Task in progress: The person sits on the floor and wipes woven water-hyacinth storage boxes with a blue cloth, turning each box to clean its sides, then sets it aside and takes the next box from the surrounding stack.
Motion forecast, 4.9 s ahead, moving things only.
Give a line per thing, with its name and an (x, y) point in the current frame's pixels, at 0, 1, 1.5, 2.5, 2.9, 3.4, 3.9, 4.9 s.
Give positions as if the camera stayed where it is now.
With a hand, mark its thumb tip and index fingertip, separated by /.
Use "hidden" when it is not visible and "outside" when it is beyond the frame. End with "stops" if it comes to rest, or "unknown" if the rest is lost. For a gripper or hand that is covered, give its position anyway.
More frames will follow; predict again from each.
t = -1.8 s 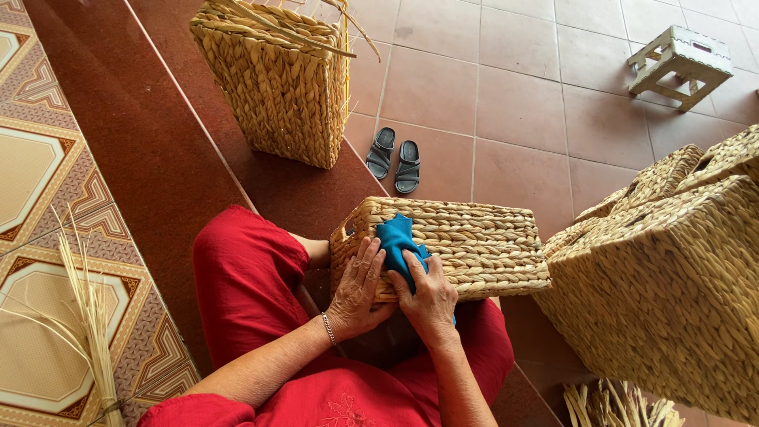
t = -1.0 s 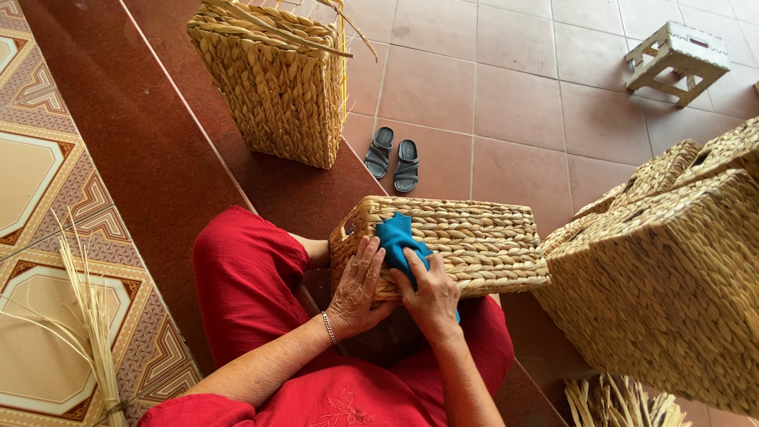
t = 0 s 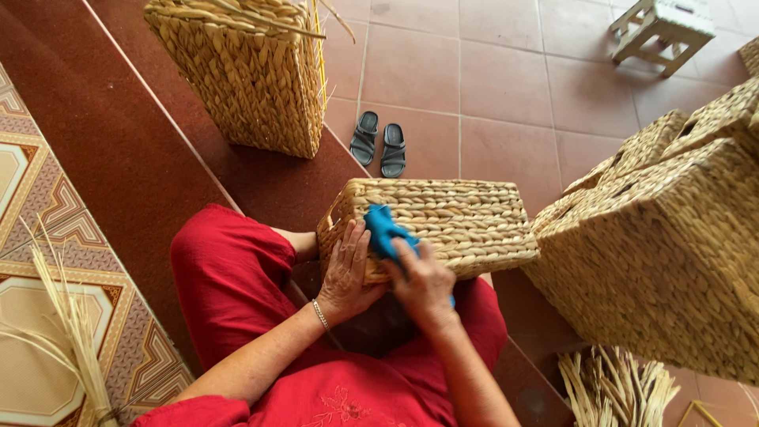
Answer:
blue cloth: (389, 234) (449, 232) (513, 246) (509, 240) (515, 252) (452, 247) (422, 229) (417, 291)
small woven storage box: (429, 230) (416, 247) (405, 235) (418, 225) (425, 218) (427, 207) (423, 197) (435, 193)
left hand: (386, 283)/(364, 233) (373, 306)/(356, 261) (370, 304)/(341, 256) (372, 280)/(347, 214) (368, 278)/(347, 207) (402, 254)/(375, 190) (382, 232)/(344, 174) (397, 234)/(364, 168)
right hand: (387, 265)/(396, 243) (443, 253)/(457, 243) (500, 254)/(513, 251) (505, 236)/(521, 230) (527, 227)/(537, 229) (454, 233)/(470, 231) (412, 242)/(433, 229) (433, 255)/(420, 254)

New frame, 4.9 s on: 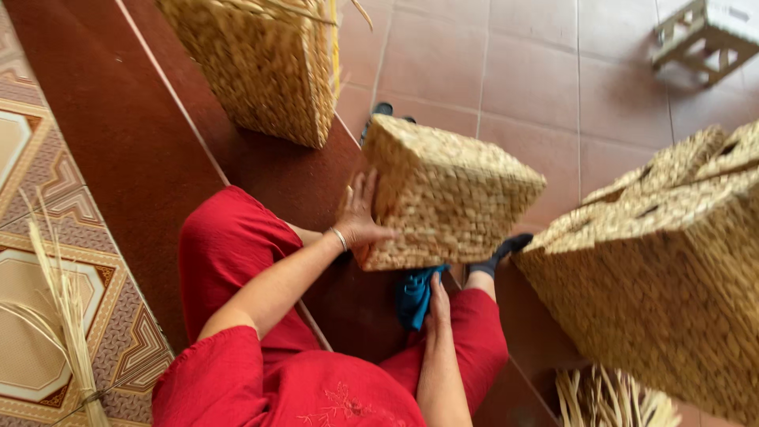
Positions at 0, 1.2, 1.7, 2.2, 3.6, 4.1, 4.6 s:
blue cloth: (416, 297) (466, 289) (493, 308) outside (582, 306) (433, 228) (512, 202)
small woven storage box: (445, 195) (427, 147) (433, 139) (453, 107) stops
large woven storage box: (664, 291) (664, 291) (664, 291) (664, 291) (448, 266) (447, 247) (435, 224)
left hand: (400, 237)/(371, 165) (433, 137)/(427, 142) (483, 158)/(480, 152) unknown
right hand: (437, 262)/(423, 258) (491, 277)/(478, 267) (528, 317)/(513, 298) outside (593, 289)/(586, 281) (415, 253)/(434, 238) (492, 211)/(510, 200)

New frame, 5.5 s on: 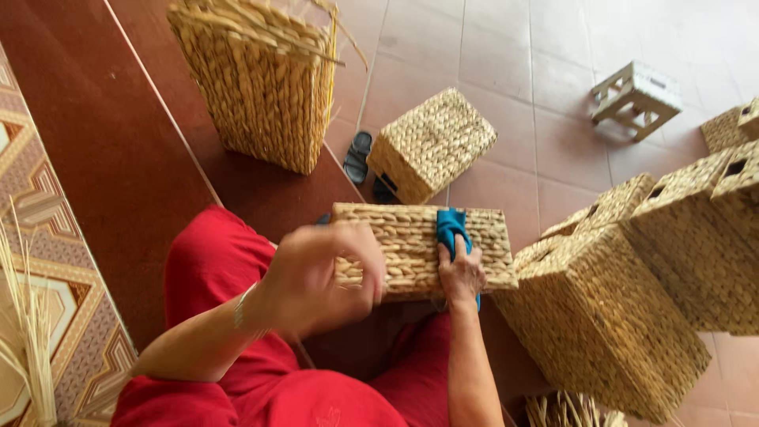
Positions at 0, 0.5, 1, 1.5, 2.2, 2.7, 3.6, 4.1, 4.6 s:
blue cloth: (453, 232) (454, 226) (454, 230) (454, 232) (363, 256) (476, 234) (376, 253) (512, 245) (474, 257)
large woven storage box: (421, 251) (418, 246) (421, 250) (419, 250) (418, 254) (419, 253) (420, 259) (417, 260) (417, 267)
right hand: (442, 246)/(460, 235) (443, 242)/(462, 231) (443, 245)/(463, 234) (442, 247)/(462, 236) (341, 273)/(355, 251) (462, 239)/(480, 227) (368, 280)/(379, 259) (499, 241)/(518, 239) (453, 273)/(473, 264)

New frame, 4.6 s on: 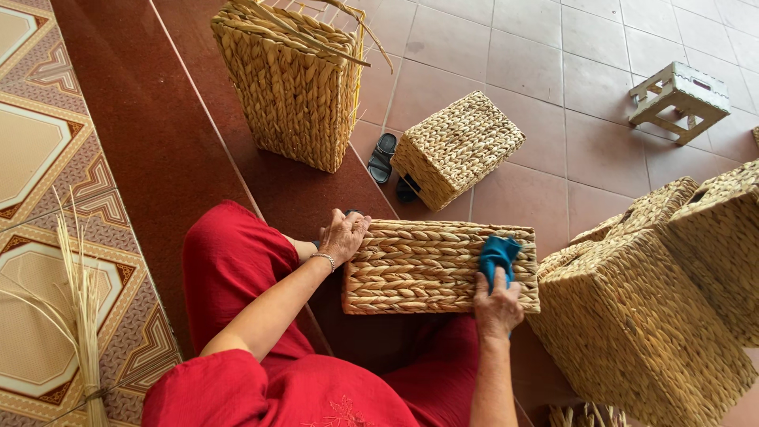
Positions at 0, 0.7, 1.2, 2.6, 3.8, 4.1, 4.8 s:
blue cloth: (498, 257) (483, 256) (542, 301) (390, 286) (393, 272) (523, 288) (539, 312)
large woven storage box: (439, 267) (442, 277) (440, 289) (438, 297) (443, 287) (434, 288) (442, 268)
left hand: (371, 220)/(363, 214) (372, 226)/(368, 234) (363, 242)/(357, 234) (343, 264)/(348, 258) (354, 259)/(365, 251) (351, 251)/(362, 251) (365, 236)/(378, 240)
right hand: (476, 273)/(497, 265) (471, 277)/(491, 262) (547, 266)/(551, 267) (375, 300)/(384, 286) (393, 292)/(397, 277) (519, 280)/(531, 277) (546, 291)/(561, 287)

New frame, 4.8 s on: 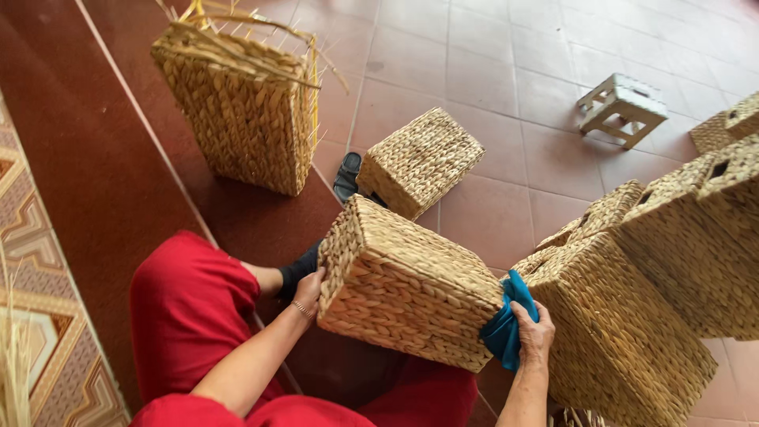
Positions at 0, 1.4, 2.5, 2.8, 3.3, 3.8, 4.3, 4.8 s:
blue cloth: (508, 320) (404, 280) (441, 306) (413, 310) (384, 292) (390, 315) (394, 291) (407, 334)
large woven storage box: (409, 285) (324, 294) (328, 302) (321, 298) (320, 291) (324, 286) (327, 283) (331, 286)
left hand: (329, 258)/(343, 261) (248, 273)/(236, 254) (261, 284)/(247, 264) (257, 275)/(244, 260) (252, 267)/(250, 261) (259, 256)/(260, 259) (267, 261)/(267, 264) (275, 264)/(275, 264)
right hand: (512, 299)/(526, 293) (399, 297)/(405, 285) (437, 301)/(448, 298) (407, 312)/(417, 305) (375, 311)/(389, 297) (377, 323)/(388, 310) (387, 298)/(397, 284) (399, 324)/(411, 313)

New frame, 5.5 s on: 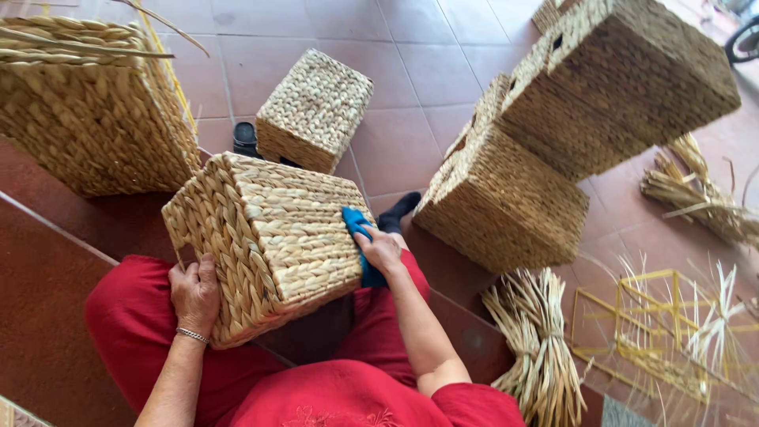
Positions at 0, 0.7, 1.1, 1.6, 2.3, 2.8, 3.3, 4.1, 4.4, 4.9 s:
blue cloth: (359, 234) (260, 216) (339, 204) (350, 244) (346, 226) (338, 240) (315, 203) (285, 238) (321, 216) (373, 241)
large woven storage box: (268, 243) (279, 230) (272, 230) (275, 241) (273, 245) (280, 236) stops
left hand: (209, 255)/(209, 261) (206, 241)/(206, 246) (205, 242)/(204, 247) (193, 250)/(198, 256) (196, 262)/(198, 255) (199, 251)/(203, 257) (199, 256)/(202, 266) (205, 255)/(207, 260) (204, 256)/(208, 264) (205, 253)/(208, 256)
right hand: (353, 232)/(360, 221) (272, 238)/(268, 212) (334, 201)/(340, 190) (346, 238)/(353, 231) (347, 224)/(351, 216) (331, 242)/(338, 227) (311, 204)/(314, 189) (290, 251)/(292, 226) (317, 216)/(322, 199) (367, 231)/(378, 224)

